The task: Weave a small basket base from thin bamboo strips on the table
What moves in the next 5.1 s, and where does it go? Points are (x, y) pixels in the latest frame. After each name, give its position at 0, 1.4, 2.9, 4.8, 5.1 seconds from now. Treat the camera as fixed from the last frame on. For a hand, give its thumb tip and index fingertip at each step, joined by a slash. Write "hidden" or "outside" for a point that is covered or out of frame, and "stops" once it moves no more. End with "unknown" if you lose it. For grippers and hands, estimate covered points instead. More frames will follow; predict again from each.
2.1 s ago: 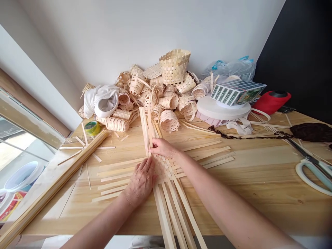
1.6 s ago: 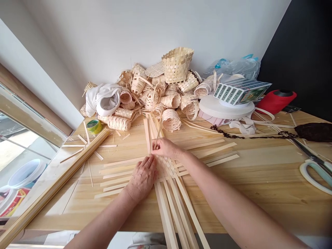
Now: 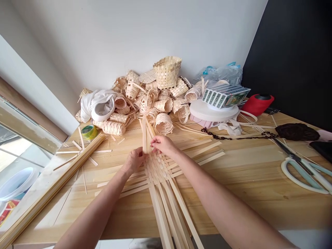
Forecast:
left hand: (147, 155)/(146, 156) (153, 170)/(157, 164) (152, 171)/(157, 161) (149, 137)/(149, 138) (143, 138)/(145, 139)
right hand: (152, 145)/(150, 145) (150, 150)/(150, 148) (152, 157)/(151, 159) (155, 148)/(155, 146) (153, 148)/(151, 142)

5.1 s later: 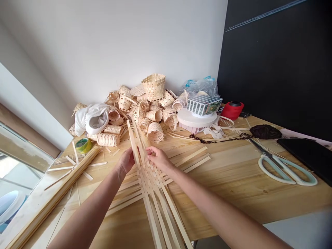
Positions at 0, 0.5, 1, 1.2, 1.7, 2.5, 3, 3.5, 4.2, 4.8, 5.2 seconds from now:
left hand: (137, 148)/(140, 149) (137, 149)/(140, 150) (144, 176)/(147, 172) (152, 185)/(152, 173) (154, 186)/(152, 171) (154, 184)/(152, 171) (154, 184)/(152, 171) (155, 183)/(155, 170) (155, 183)/(155, 170) (138, 170)/(145, 166) (139, 148)/(141, 149)
right hand: (148, 157)/(145, 151) (146, 157)/(145, 156) (144, 156)/(145, 156) (144, 157)/(145, 157) (145, 158)/(147, 158) (149, 166)/(149, 172) (153, 159)/(148, 161) (148, 156)/(146, 154) (151, 163)/(151, 166) (154, 156)/(151, 156) (150, 155)/(149, 151)

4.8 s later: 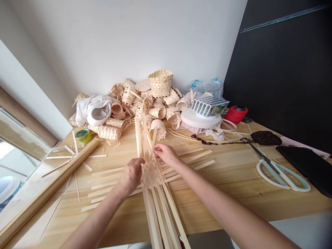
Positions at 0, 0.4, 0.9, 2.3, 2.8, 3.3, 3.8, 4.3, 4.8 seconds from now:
left hand: (139, 164)/(145, 161) (140, 143)/(143, 143) (146, 143)/(148, 144) (155, 179)/(155, 166) (155, 176)/(156, 166) (155, 178)/(157, 167) (156, 179)/(155, 166) (157, 176)/(157, 164) (157, 176)/(157, 165)
right hand: (155, 152)/(152, 152) (151, 150)/(150, 147) (152, 148)/(151, 145) (148, 153)/(149, 154) (152, 159)/(152, 162) (155, 163)/(153, 165) (153, 151)/(151, 151) (150, 151)/(148, 149) (151, 153)/(153, 155)

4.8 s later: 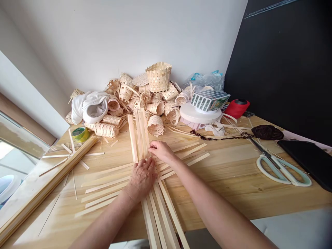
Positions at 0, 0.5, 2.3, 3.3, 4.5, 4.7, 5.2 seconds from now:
right hand: (149, 150)/(151, 152) (154, 159)/(153, 164) (150, 148)/(150, 147) stops

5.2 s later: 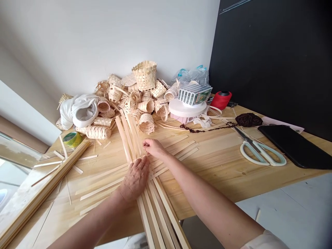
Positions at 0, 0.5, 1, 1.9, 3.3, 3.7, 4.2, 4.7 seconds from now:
woven bamboo strip basket base: (143, 172) (142, 171) (143, 172) (141, 171) (140, 150) (144, 169) (143, 175) (146, 180)
left hand: (145, 171)/(150, 162) (149, 169)/(150, 159) (148, 170)/(151, 160) (129, 158)/(129, 154) (122, 139)/(125, 134) (132, 188)/(136, 173) (102, 178)/(105, 172) (134, 165)/(138, 153)
right hand: (143, 148)/(142, 148) (144, 149)/(143, 149) (148, 154)/(149, 157) (150, 153)/(144, 150) (147, 137)/(144, 129) (143, 148)/(141, 145) (139, 172)/(136, 160) (136, 190)/(131, 172)

